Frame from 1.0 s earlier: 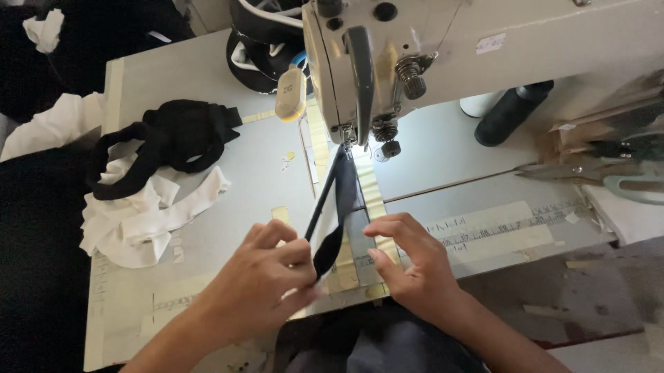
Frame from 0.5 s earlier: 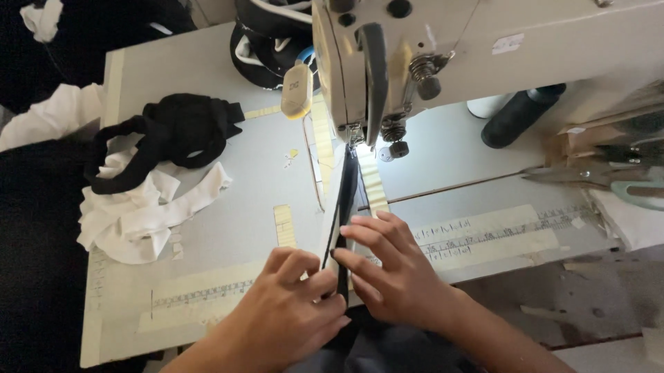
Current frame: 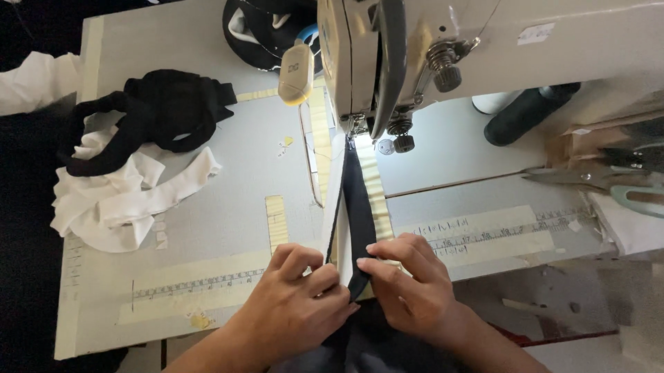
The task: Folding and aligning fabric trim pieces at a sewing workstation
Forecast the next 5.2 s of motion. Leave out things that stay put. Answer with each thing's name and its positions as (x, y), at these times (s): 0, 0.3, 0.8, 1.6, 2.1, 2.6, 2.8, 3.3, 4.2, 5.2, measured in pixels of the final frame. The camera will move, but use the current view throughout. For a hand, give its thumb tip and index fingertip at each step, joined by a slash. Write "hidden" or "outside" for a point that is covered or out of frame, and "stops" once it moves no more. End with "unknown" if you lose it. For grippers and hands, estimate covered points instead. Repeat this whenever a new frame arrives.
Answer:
black and white fabric trim: (351, 216) (334, 216) (348, 219) (343, 209) (343, 215) (348, 218) (347, 223) (349, 228) (350, 221) (355, 206)
small black thread snips: (625, 156) (625, 156) (625, 156) (625, 156) (625, 156) (625, 156) (625, 156) (625, 156) (625, 156) (619, 170)
left hand: (365, 299)/(333, 300) (340, 300)/(314, 302) (354, 297)/(342, 298) (337, 270)/(332, 277) (355, 306)/(333, 307) (332, 231)/(336, 207) (337, 225)/(332, 200) (303, 242)/(323, 227) (331, 162)/(338, 150) (318, 178)/(319, 161)
right hand: (377, 269)/(363, 263) (343, 261)/(338, 255) (369, 291)/(362, 286) (358, 288)/(357, 290) (359, 310)/(360, 303) (362, 296)/(364, 299) (361, 305)/(364, 307) (367, 318)/(373, 319) (360, 311)/(359, 298) (635, 166)/(630, 181)

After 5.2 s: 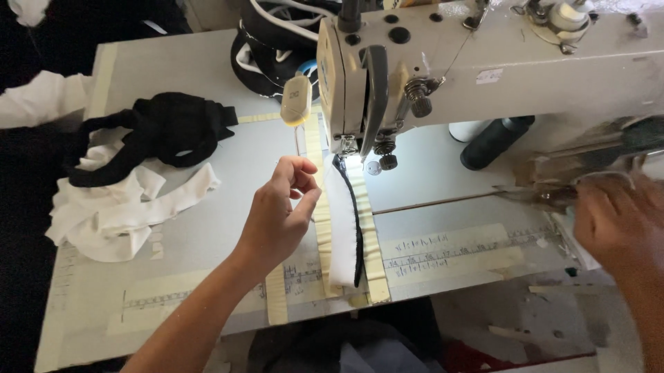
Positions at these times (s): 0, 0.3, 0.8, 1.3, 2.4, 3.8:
black and white fabric trim: (344, 223) (344, 223) (344, 223) (332, 219) (349, 225) (331, 225)
small black thread snips: (576, 191) (395, 194) (530, 193) (585, 176) stops
left hand: (315, 192)/(316, 177) (325, 195)/(324, 177) (259, 174)/(257, 167) (315, 217)/(311, 229) (333, 285)/(334, 297) (307, 282)/(303, 243)
right hand: (589, 187)/(586, 200) (382, 201)/(385, 185) (499, 214)/(496, 192) (444, 241)/(437, 222) (374, 242)/(362, 245) (356, 260)/(345, 247)

